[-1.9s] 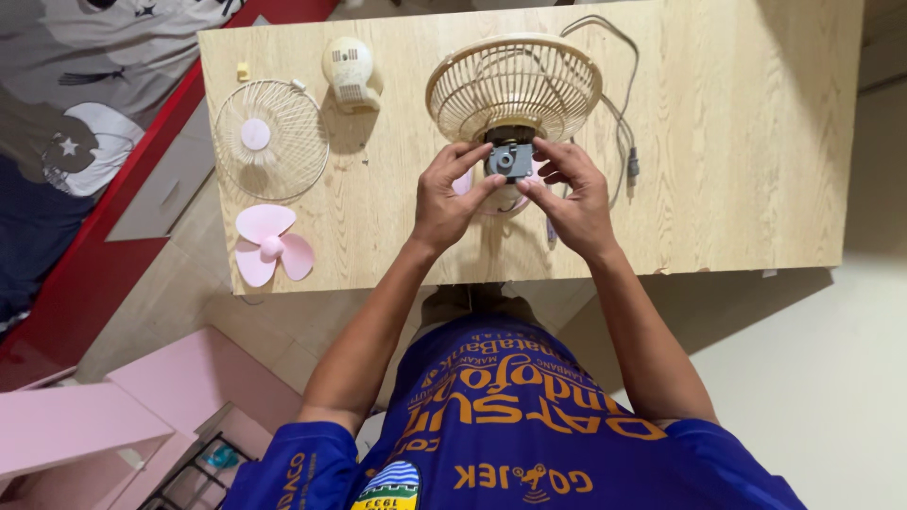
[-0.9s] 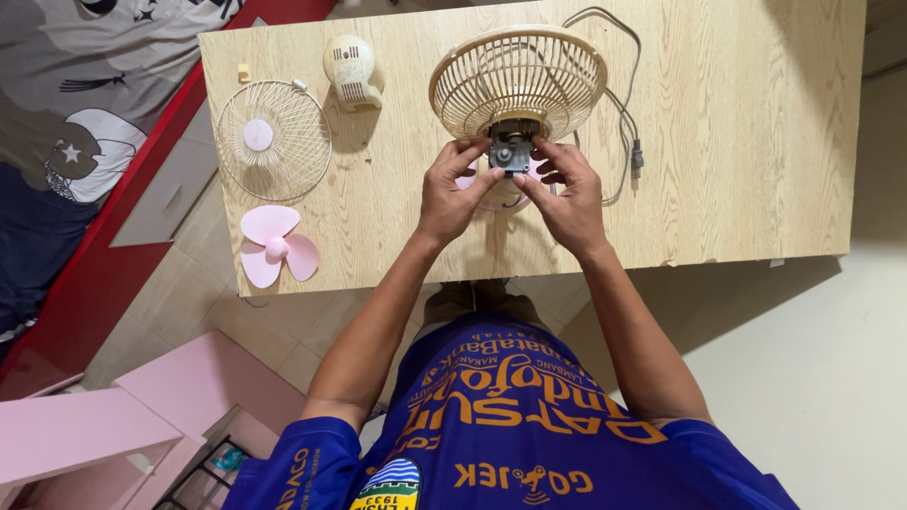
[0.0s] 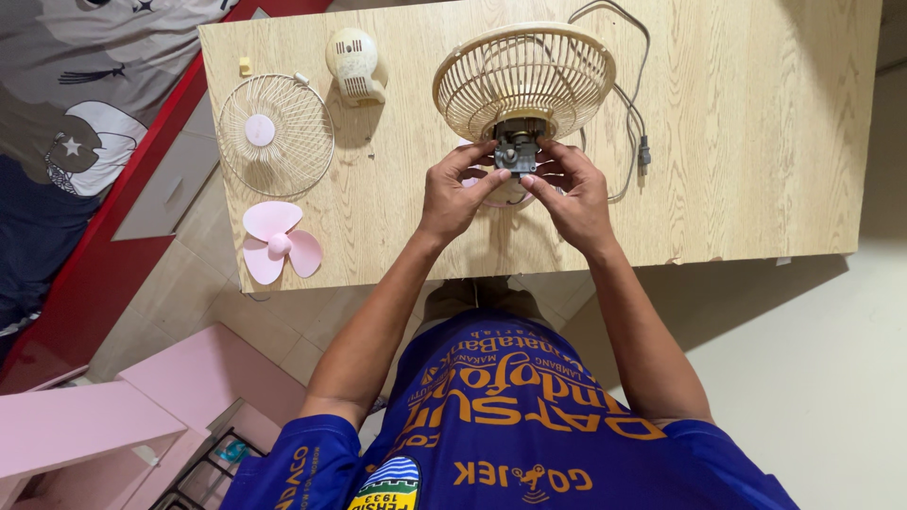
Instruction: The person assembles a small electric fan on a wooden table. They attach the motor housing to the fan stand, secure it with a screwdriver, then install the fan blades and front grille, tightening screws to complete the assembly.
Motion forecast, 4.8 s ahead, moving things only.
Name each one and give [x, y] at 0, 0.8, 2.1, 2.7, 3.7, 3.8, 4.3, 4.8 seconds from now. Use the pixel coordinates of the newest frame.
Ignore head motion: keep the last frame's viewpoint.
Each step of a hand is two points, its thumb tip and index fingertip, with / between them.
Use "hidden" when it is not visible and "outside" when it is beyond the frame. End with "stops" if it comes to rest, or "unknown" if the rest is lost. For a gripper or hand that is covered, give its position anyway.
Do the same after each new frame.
gray gearbox housing: [516, 156] [515, 157] [514, 155] [515, 156] [515, 160] [515, 160] [513, 160] [500, 177]
left hand: [504, 175]/[495, 142] [505, 176]/[497, 144] [502, 168]/[496, 138] [504, 171]/[497, 141] [503, 177]/[496, 144] [502, 177]/[495, 145] [500, 175]/[496, 142] [488, 189]/[478, 152]
right hand: [526, 180]/[539, 140] [528, 179]/[537, 141] [522, 182]/[532, 139] [525, 183]/[535, 135] [527, 182]/[536, 144] [526, 181]/[534, 144] [524, 180]/[534, 144] [544, 187]/[551, 163]

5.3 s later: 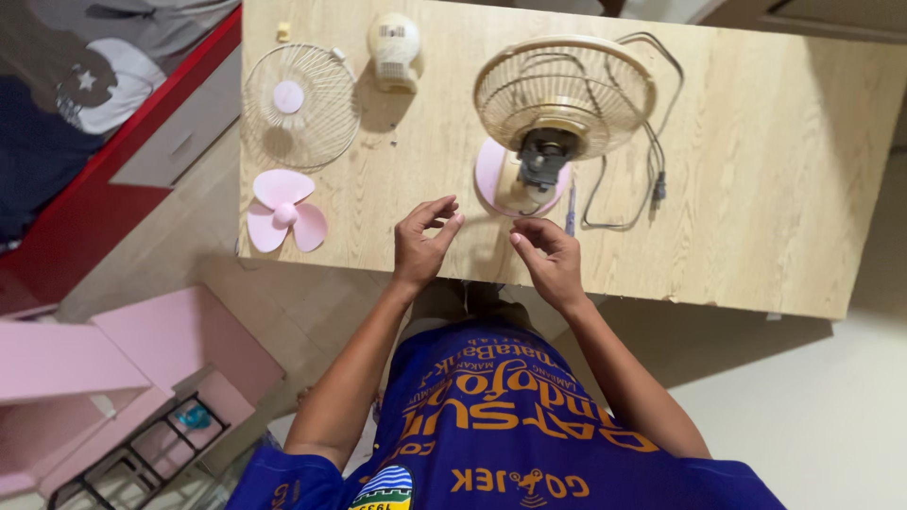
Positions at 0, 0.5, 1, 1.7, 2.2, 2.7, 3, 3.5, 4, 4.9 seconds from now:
small metal screw: [370, 144] [370, 144] [370, 144] [380, 150] [370, 154] [424, 186] [493, 203] [577, 211] [594, 207] [589, 189]
left hand: [459, 217]/[454, 196] [392, 195]/[387, 182] [394, 167]/[396, 160] [395, 166]/[396, 162] [388, 168]/[389, 168] [433, 196]/[435, 197] [494, 210]/[497, 209] [562, 212]/[564, 209] [552, 201]/[552, 178] [539, 201]/[548, 185]
right hand: [515, 238]/[515, 226] [437, 197]/[439, 189] [409, 168]/[411, 162] [403, 166]/[402, 161] [396, 170]/[397, 166] [452, 206]/[450, 198] [509, 218]/[510, 207] [575, 219]/[572, 209] [588, 210]/[585, 202] [583, 196]/[586, 191]

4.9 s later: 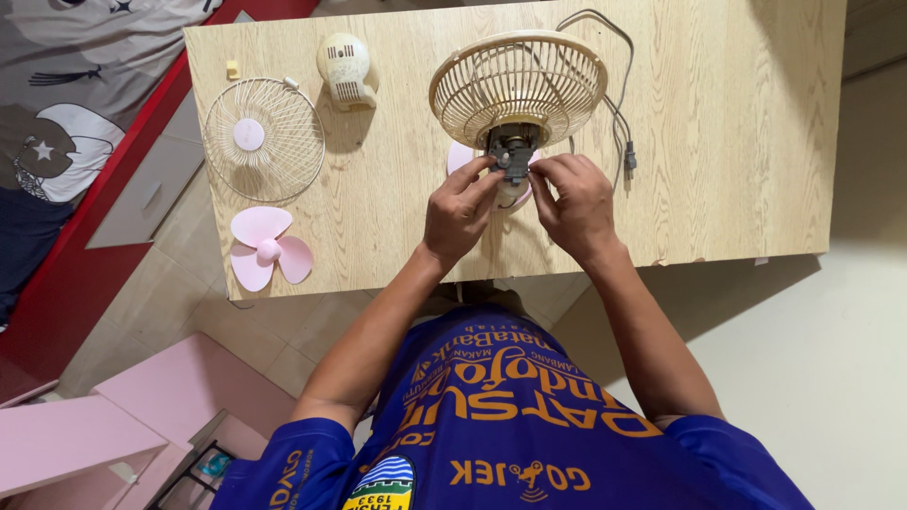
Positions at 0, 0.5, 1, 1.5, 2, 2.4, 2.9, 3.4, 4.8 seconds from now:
blue-handled screwdriver: [549, 219] [549, 219] [549, 219] [552, 204] [599, 184] [647, 162] [596, 155] [588, 156] [556, 144]
right hand: [533, 174]/[535, 169] [533, 178]/[527, 166] [565, 186]/[563, 178] [549, 221]/[561, 226] [601, 202]/[605, 198] [658, 172]/[671, 159] [608, 151]/[611, 139] [594, 152]/[600, 143] [560, 129]/[569, 103]

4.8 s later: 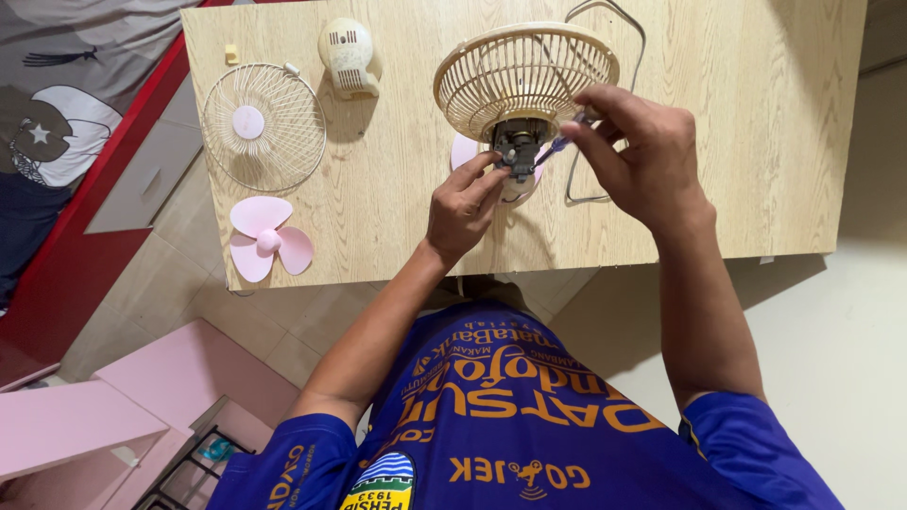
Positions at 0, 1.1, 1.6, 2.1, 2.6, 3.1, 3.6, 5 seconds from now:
right hand: [567, 125]/[577, 98] [567, 133]/[557, 115] [558, 116]/[562, 109] [561, 127]/[577, 116] [567, 136]/[586, 126] [579, 144]/[580, 119] [567, 138]/[583, 125] [568, 153]/[592, 141]

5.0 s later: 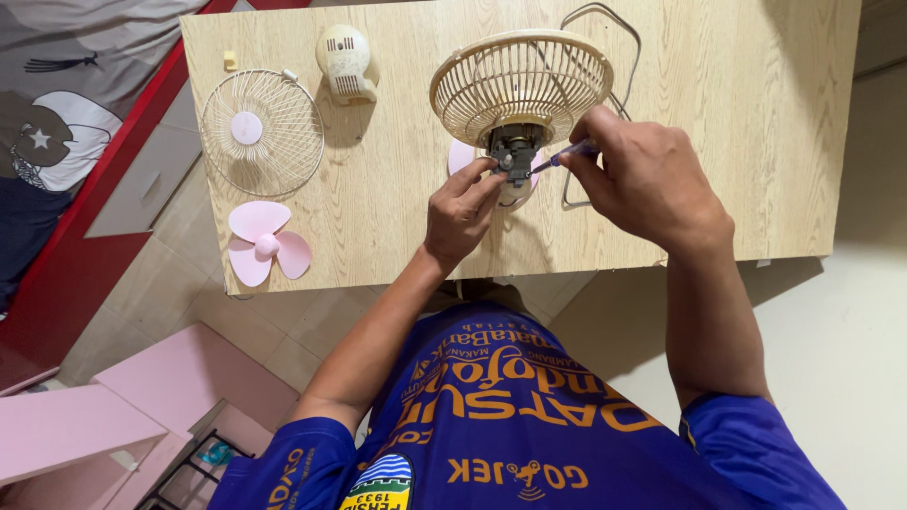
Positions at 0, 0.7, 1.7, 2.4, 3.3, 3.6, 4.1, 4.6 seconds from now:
blue-handled screwdriver: [564, 156] [583, 218] [548, 216] [551, 228] stops
left hand: [498, 185]/[500, 172] [495, 185]/[500, 172] [493, 182]/[496, 169] [491, 179]/[492, 164] [411, 199]/[402, 186] [364, 186]/[356, 175] [364, 157]/[365, 149] [361, 154]/[363, 150]
right hand: [561, 156]/[585, 144] [593, 230]/[591, 215] [543, 232]/[551, 222] [549, 196]/[561, 184] [442, 208]/[444, 194] [394, 186]/[393, 173] [375, 155]/[371, 146] [370, 153]/[367, 147]

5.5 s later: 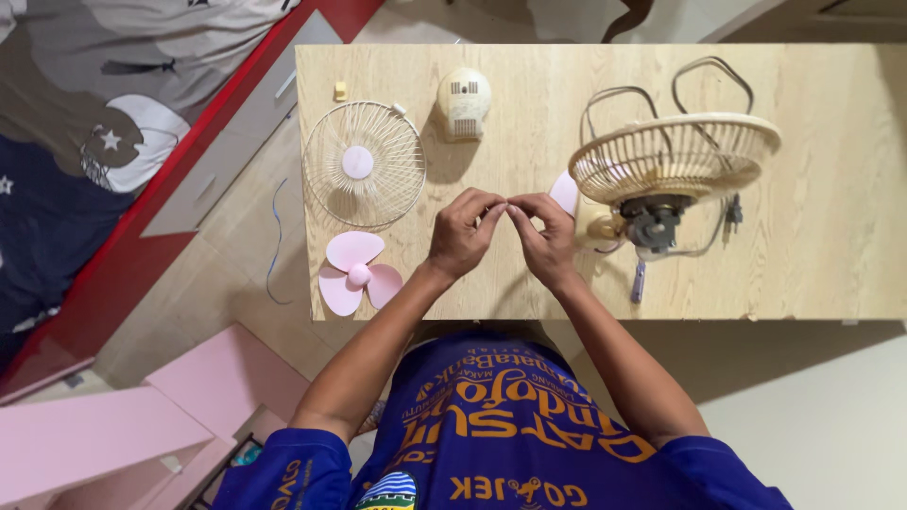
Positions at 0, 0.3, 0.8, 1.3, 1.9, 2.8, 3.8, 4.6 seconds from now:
small metal screw: [506, 203] [590, 230] [679, 239] [688, 217] hidden hidden hidden hidden
left hand: [499, 207]/[501, 201] [578, 232]/[578, 225] [657, 238]/[658, 232] [635, 208]/[640, 178] [609, 191]/[620, 150] [613, 195]/[625, 152] stops
right hand: [510, 208]/[510, 201] [583, 234]/[581, 224] [659, 239]/[655, 228] [675, 218]/[678, 209] [652, 206]/[661, 203] [649, 208]/[652, 205] [653, 204]/[651, 201] [649, 206]/[659, 207]

